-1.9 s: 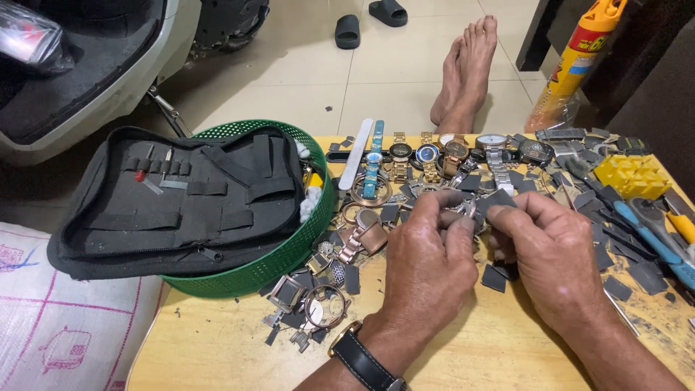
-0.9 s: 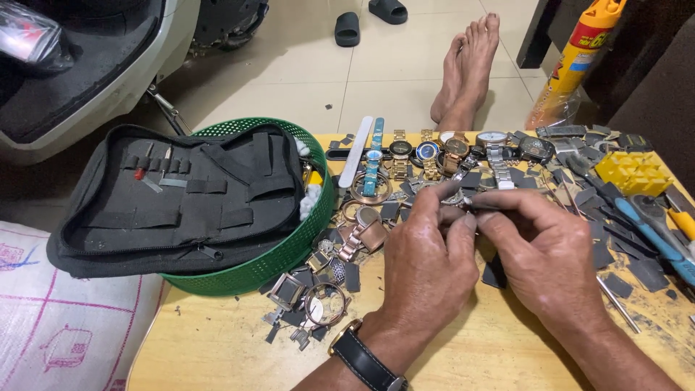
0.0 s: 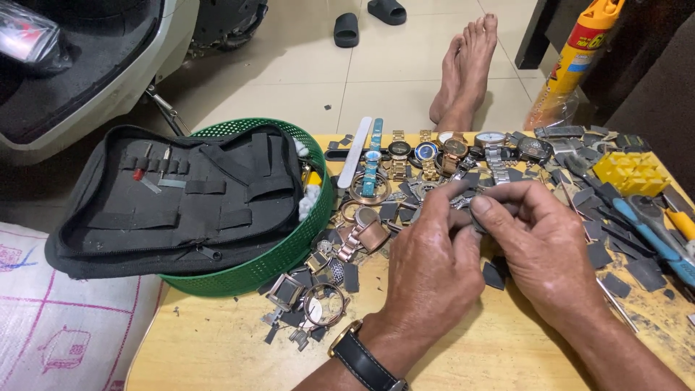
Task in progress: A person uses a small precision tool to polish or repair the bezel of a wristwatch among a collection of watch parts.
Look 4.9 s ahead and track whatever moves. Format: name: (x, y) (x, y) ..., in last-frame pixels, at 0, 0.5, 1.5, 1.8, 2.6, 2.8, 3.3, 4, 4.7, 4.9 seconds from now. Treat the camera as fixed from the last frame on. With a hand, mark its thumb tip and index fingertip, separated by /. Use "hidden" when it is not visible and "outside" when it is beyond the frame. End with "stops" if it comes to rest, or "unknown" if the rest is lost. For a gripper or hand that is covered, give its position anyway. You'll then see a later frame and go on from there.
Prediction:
silver metal watch case ring: (463, 203) (465, 204) (468, 207) (473, 204) (502, 220) (485, 221) (485, 225) (474, 219) (477, 221) (476, 213)
small dark sandpaper piece: (478, 213) (481, 212) (482, 217) (480, 215) (507, 216) (503, 213) (496, 224) (501, 207) (502, 223) (510, 210)
left hand: (468, 234)/(466, 181) (476, 234)/(465, 183) (463, 234)/(437, 164) (467, 234)/(441, 160) (486, 220)/(494, 203) (470, 213)/(472, 200) (471, 226)/(471, 199) (463, 220)/(463, 200) (469, 225)/(470, 219) (476, 217)/(466, 191)
right hand: (482, 211)/(484, 199) (489, 213)/(487, 204) (498, 209)/(484, 194) (484, 213)/(487, 197) (517, 206)/(505, 191) (511, 208)/(496, 194) (506, 216)/(489, 193) (514, 194)/(500, 200) (504, 206)/(499, 193) (518, 195)/(505, 189)

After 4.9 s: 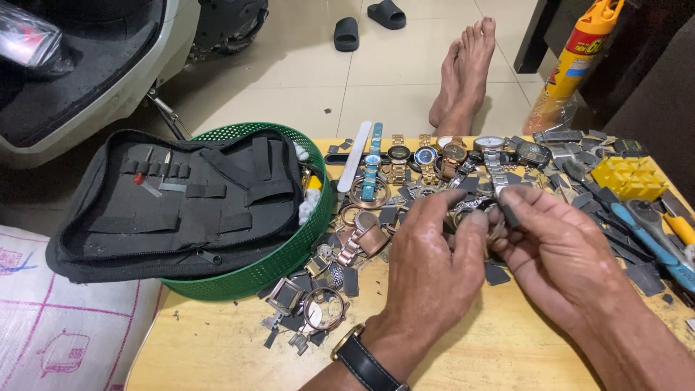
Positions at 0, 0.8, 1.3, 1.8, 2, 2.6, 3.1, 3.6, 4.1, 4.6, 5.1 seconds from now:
small dark sandpaper piece: (507, 212) (494, 212) (496, 207) (479, 206) (484, 205) (500, 198) (490, 203) (487, 211) (490, 202) (489, 203) (486, 207)
left hand: (474, 219)/(463, 193) (492, 243)/(482, 224) (464, 218)/(465, 204) (468, 221)/(470, 220) (471, 224)/(473, 227) (478, 231)/(487, 233) (473, 234)/(481, 235) (470, 233)/(481, 223) (474, 230)/(481, 224) (472, 229)/(481, 230) (468, 227)/(476, 228)
right hand: (515, 197)/(502, 191) (506, 208)/(495, 188) (513, 206)/(508, 186) (498, 212)/(493, 198) (489, 223)/(481, 210) (503, 208)/(494, 186) (497, 213)/(491, 198) (495, 215)/(491, 200) (499, 211)/(493, 194) (496, 212)/(491, 194) (497, 211)/(488, 196)

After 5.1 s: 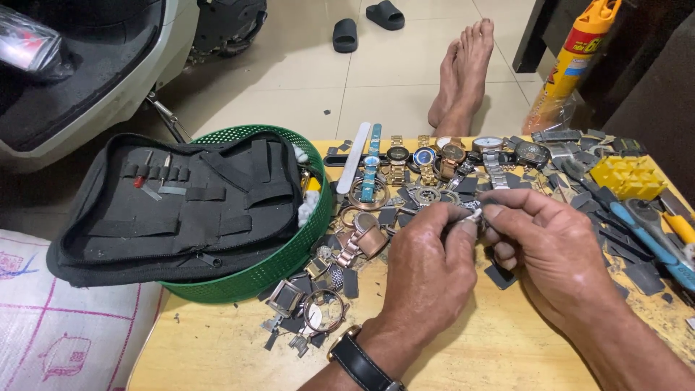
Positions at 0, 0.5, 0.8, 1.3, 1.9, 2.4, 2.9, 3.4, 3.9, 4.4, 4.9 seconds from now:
small dark sandpaper piece: (484, 209) (485, 206) (489, 217) (488, 226) (496, 231) (493, 235) (486, 232) (499, 224) (492, 224) (501, 217) (498, 222)
left hand: (466, 229)/(474, 230) (459, 218)/(464, 213) (459, 218)/(468, 216) (469, 226)/(479, 233) (467, 225)/(475, 236) (465, 227)/(473, 233) (453, 210)/(463, 218) (455, 210)/(467, 213) (449, 206)/(455, 208) (464, 217)/(468, 218) (462, 213)/(471, 218)
right hand: (495, 212)/(486, 198) (500, 209)/(479, 188) (501, 211)/(485, 198) (494, 211)/(469, 205) (500, 215)/(479, 202) (497, 219)/(481, 205) (495, 217)/(481, 199) (505, 206)/(493, 187) (501, 209)/(485, 188) (510, 204)/(498, 183) (504, 209)/(488, 192)

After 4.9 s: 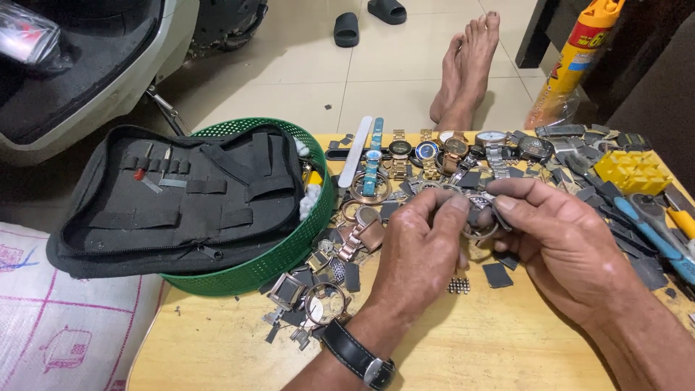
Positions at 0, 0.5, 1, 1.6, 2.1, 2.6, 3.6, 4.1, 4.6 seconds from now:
silver metal watch case ring: (479, 216) (483, 218) (477, 216) (488, 223) (484, 223) (493, 226) (478, 209) (495, 223) (501, 228)
small dark sandpaper piece: (501, 216) (502, 207) (484, 211) (493, 219) (496, 220) (499, 221) (497, 212) (511, 213) (511, 211)
left hand: (465, 206)/(474, 212) (471, 212)/(475, 210) (469, 212)/(472, 213) (478, 223)/(489, 221) (470, 215)/(469, 206) (480, 219)/(483, 214) (460, 208)/(459, 183) (481, 231)/(485, 193) (494, 224)/(501, 212)
right hand: (507, 203)/(491, 186) (512, 197)/(501, 183) (494, 222)/(489, 200) (504, 210)/(489, 195) (507, 208)/(492, 197) (511, 207)/(498, 195) (507, 202)/(490, 182) (518, 199)/(500, 183) (521, 200)/(499, 183)

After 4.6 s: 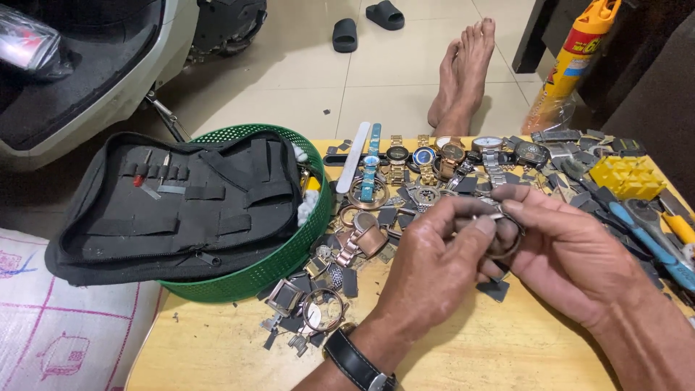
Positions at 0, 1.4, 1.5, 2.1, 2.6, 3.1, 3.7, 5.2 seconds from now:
silver metal watch case ring: (498, 232) (473, 212) (485, 217) (480, 212) (500, 244) (496, 247) (494, 242) (492, 234)
small dark sandpaper piece: (508, 215) (494, 226) (505, 216) (502, 215) (500, 225) (491, 229) (493, 216) (499, 214)
left hand: (491, 228)/(498, 216) (461, 215)/(455, 194) (472, 225)/(465, 202) (466, 216)/(455, 206) (487, 245)/(496, 231) (489, 248)/(479, 209) (481, 238)/(480, 201) (476, 230)/(482, 213)
right hand: (518, 204)/(496, 187) (505, 209)/(485, 189) (510, 198)/(489, 187) (511, 200)/(498, 183) (503, 211)/(496, 208) (494, 213)/(485, 208) (503, 206)/(488, 195) (510, 204)/(498, 191)

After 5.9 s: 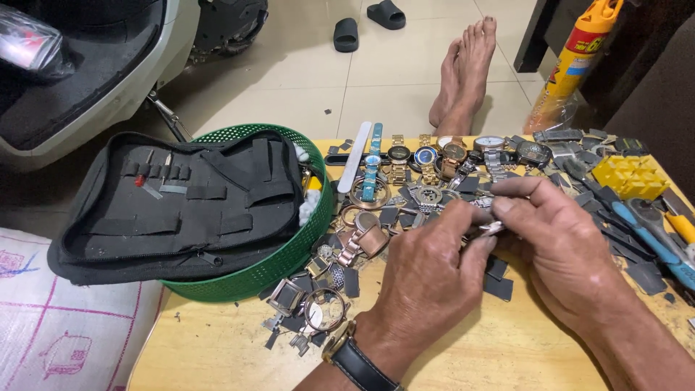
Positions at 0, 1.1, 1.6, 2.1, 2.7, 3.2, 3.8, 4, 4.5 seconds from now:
silver metal watch case ring: (489, 229) (477, 226) (480, 229) (487, 230) (477, 215) (480, 228) (490, 234) (490, 234) (466, 218)
left hand: (483, 242)/(483, 225) (472, 236)/(473, 229) (475, 240)/(476, 233) (473, 228)/(472, 218) (467, 219)/(463, 220) (468, 224)/(472, 208) (472, 230)/(477, 214) (468, 228)/(479, 220) (447, 222)/(450, 203)

